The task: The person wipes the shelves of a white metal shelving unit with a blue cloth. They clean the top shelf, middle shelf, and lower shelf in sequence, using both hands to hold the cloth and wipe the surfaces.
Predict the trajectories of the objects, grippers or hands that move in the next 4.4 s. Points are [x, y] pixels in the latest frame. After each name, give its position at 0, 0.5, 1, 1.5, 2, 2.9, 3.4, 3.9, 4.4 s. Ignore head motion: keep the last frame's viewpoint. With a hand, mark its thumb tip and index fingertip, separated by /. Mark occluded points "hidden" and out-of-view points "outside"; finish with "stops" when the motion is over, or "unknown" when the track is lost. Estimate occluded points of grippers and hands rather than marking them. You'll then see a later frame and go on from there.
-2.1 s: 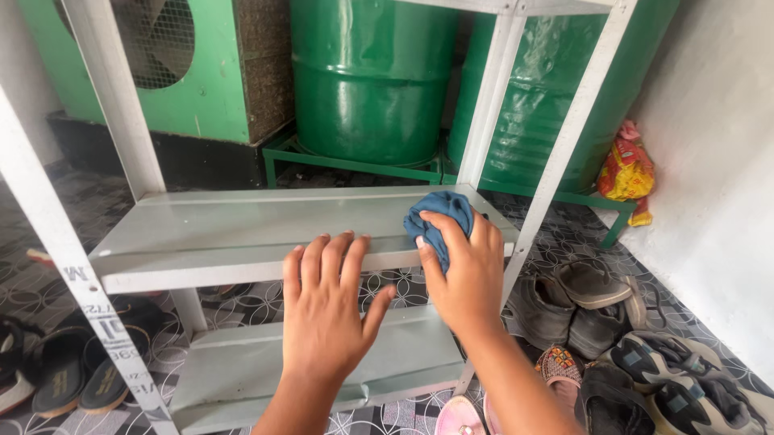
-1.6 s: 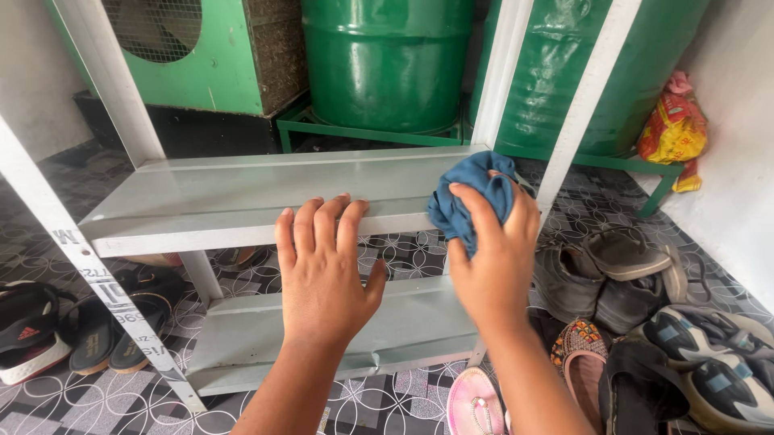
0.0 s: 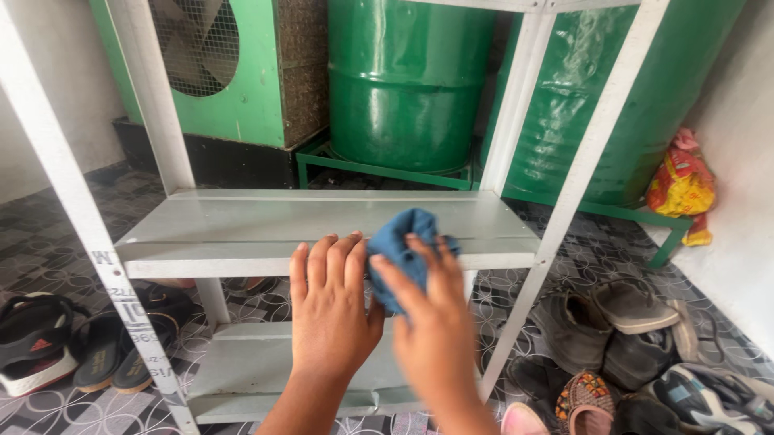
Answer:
blue cloth: [405, 251] [467, 243] [314, 246] [389, 244] [306, 246] [326, 251] [221, 245] [276, 251] [329, 242]
left hand: [371, 293]/[361, 236] [330, 272]/[311, 236] [283, 277]/[267, 233] [285, 269]/[262, 231] [230, 270]/[216, 234] [199, 267]/[190, 238] [212, 269]/[169, 228] [213, 267]/[192, 242] [214, 272]/[196, 245]
right hand: [406, 309]/[380, 257] [462, 287]/[448, 242] [314, 298]/[289, 245] [385, 286]/[368, 242] [302, 285]/[282, 247] [325, 291]/[303, 248] [216, 316]/[182, 275] [285, 292]/[257, 251] [345, 265]/[312, 235]

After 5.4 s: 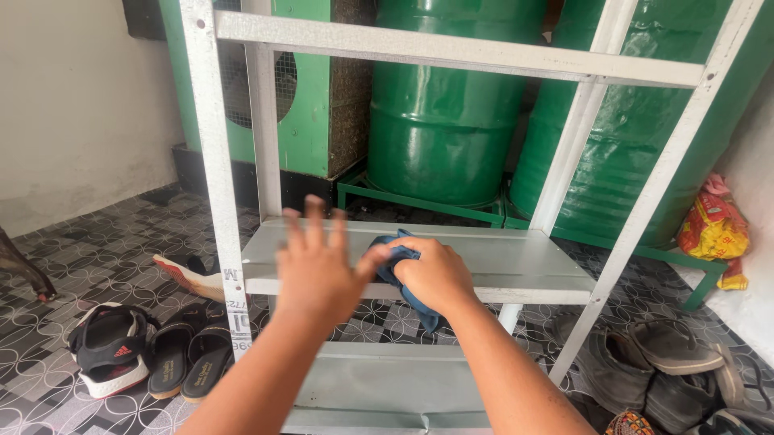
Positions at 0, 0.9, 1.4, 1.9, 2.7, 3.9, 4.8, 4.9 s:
blue cloth: [397, 259] [399, 251] [416, 230] [445, 246] [447, 243] [496, 249] [566, 279] [548, 282]
left hand: [389, 252]/[334, 210] [384, 245]/[360, 237] [388, 242]/[348, 217] [385, 240]/[347, 221] [394, 249]/[351, 225] [394, 270]/[382, 253] [460, 295]/[447, 265] [459, 298]/[447, 267]
right hand: [405, 273]/[389, 248] [394, 263]/[389, 238] [382, 250]/[399, 231] [445, 260]/[430, 229] [456, 256]/[436, 232] [486, 263]/[486, 240] [553, 313]/[557, 280] [524, 320]/[531, 286]

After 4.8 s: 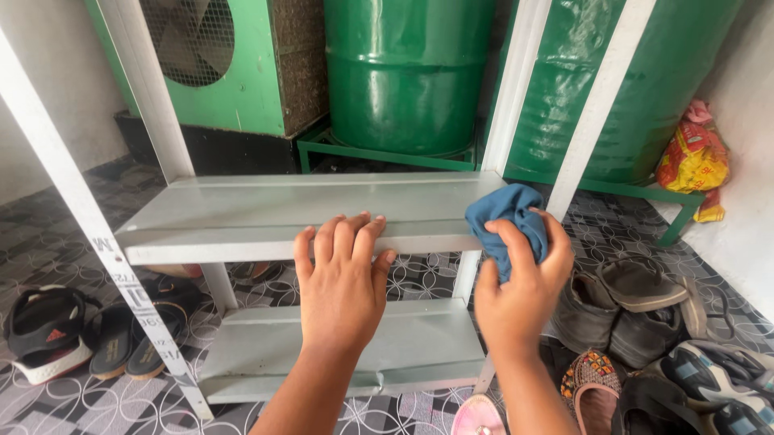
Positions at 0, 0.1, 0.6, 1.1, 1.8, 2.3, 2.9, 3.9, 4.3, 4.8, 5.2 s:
blue cloth: [505, 222] [486, 227] [509, 241] [491, 248] [517, 253] [455, 255] [416, 263] [497, 256] [420, 261] [416, 266] [421, 205]
left hand: [390, 249]/[375, 217] [390, 253]/[375, 219] [390, 251]/[375, 219] [381, 260]/[376, 221] [380, 258]/[375, 221] [378, 259]/[378, 221] [377, 265]/[379, 225] stops
right hand: [494, 260]/[494, 224] [463, 271]/[465, 233] [493, 276]/[494, 244] [482, 282]/[475, 259] [508, 280]/[499, 267] [467, 288]/[451, 279] [433, 299]/[414, 287] [504, 279]/[490, 265] [432, 295]/[418, 286] [426, 300]/[411, 286] [425, 202]/[433, 171]

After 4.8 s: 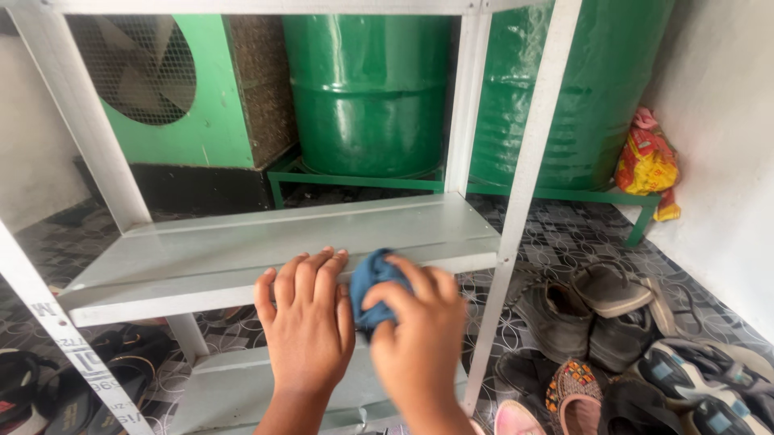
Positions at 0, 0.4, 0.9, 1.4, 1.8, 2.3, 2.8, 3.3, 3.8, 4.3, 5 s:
blue cloth: [379, 288] [381, 226] [368, 234] [410, 206] [323, 199] [375, 211] [416, 228] [453, 240] [360, 265] [392, 260] [349, 274]
left hand: [338, 290]/[338, 252] [339, 292]/[337, 255] [335, 200]/[313, 194] [344, 208]/[308, 209] [330, 195]/[296, 195] [341, 208]/[319, 213] [334, 259]/[322, 236] [337, 277]/[320, 245] [326, 284]/[321, 247] [322, 277]/[317, 250] [310, 280]/[317, 249]
right hand: [390, 321]/[375, 309] [384, 222]/[390, 192] [366, 244]/[359, 215] [403, 202]/[395, 190] [318, 236]/[314, 214] [369, 223]/[360, 212] [405, 246]/[396, 223] [433, 276]/[424, 237] [364, 314]/[336, 280] [382, 308]/[368, 252] [356, 329]/[329, 276]

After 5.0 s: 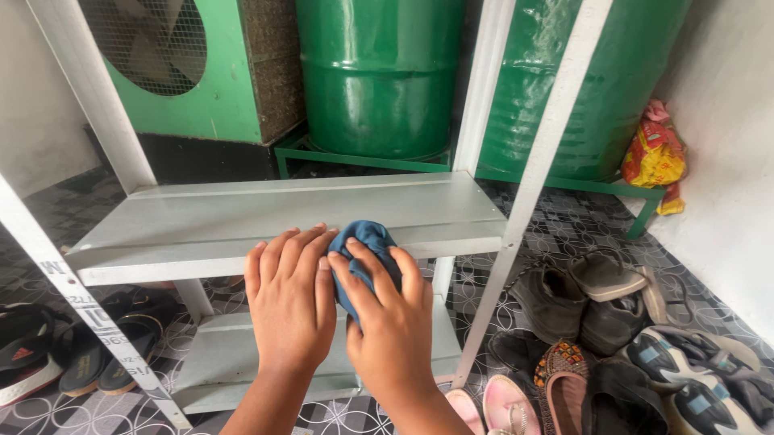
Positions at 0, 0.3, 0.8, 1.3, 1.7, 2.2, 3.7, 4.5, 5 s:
blue cloth: [360, 256] [478, 242] [405, 239] [360, 256] [478, 246] [431, 239] [269, 255] [245, 264] [384, 254]
left hand: [322, 261]/[329, 231] [330, 258]/[330, 230] [333, 259]/[330, 232] [326, 260]/[326, 232] [333, 256]/[333, 233] [335, 257]/[332, 234] [216, 290]/[211, 240] stops
right hand: [364, 309]/[341, 257] [461, 273]/[454, 229] [404, 288]/[383, 242] [351, 305]/[336, 266] [464, 276]/[461, 231] [425, 279]/[412, 233] [272, 296]/[250, 247] [242, 305]/[220, 250] [381, 286]/[362, 238]

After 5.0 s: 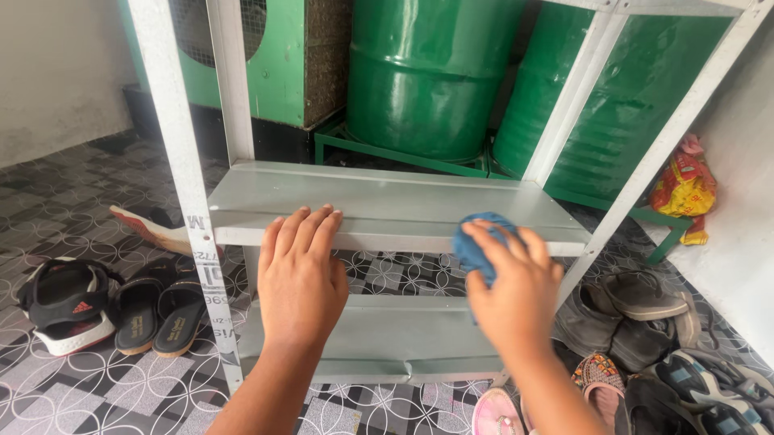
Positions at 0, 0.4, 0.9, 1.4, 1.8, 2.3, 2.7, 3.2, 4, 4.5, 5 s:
blue cloth: [486, 244] [369, 232] [377, 235] [310, 225] [291, 234] [273, 194] [370, 211] [380, 198] [481, 216] [498, 231] [496, 227]
left hand: [328, 257]/[332, 212] [336, 249]/[336, 210] [280, 237]/[244, 187] [211, 208]/[191, 193] [218, 215]/[201, 200] [230, 219]/[208, 201] [230, 224]/[210, 207] [382, 209]/[353, 179] [440, 207]/[418, 169] [435, 220]/[417, 190] [443, 213]/[438, 202]
right hand: [477, 273]/[468, 227] [361, 263]/[352, 219] [374, 270]/[362, 224] [309, 263]/[297, 215] [297, 270]/[272, 227] [250, 200]/[261, 174] [352, 221]/[351, 192] [369, 214]/[370, 184] [476, 229]/[480, 201] [490, 270]/[491, 224] [481, 273]/[489, 218]

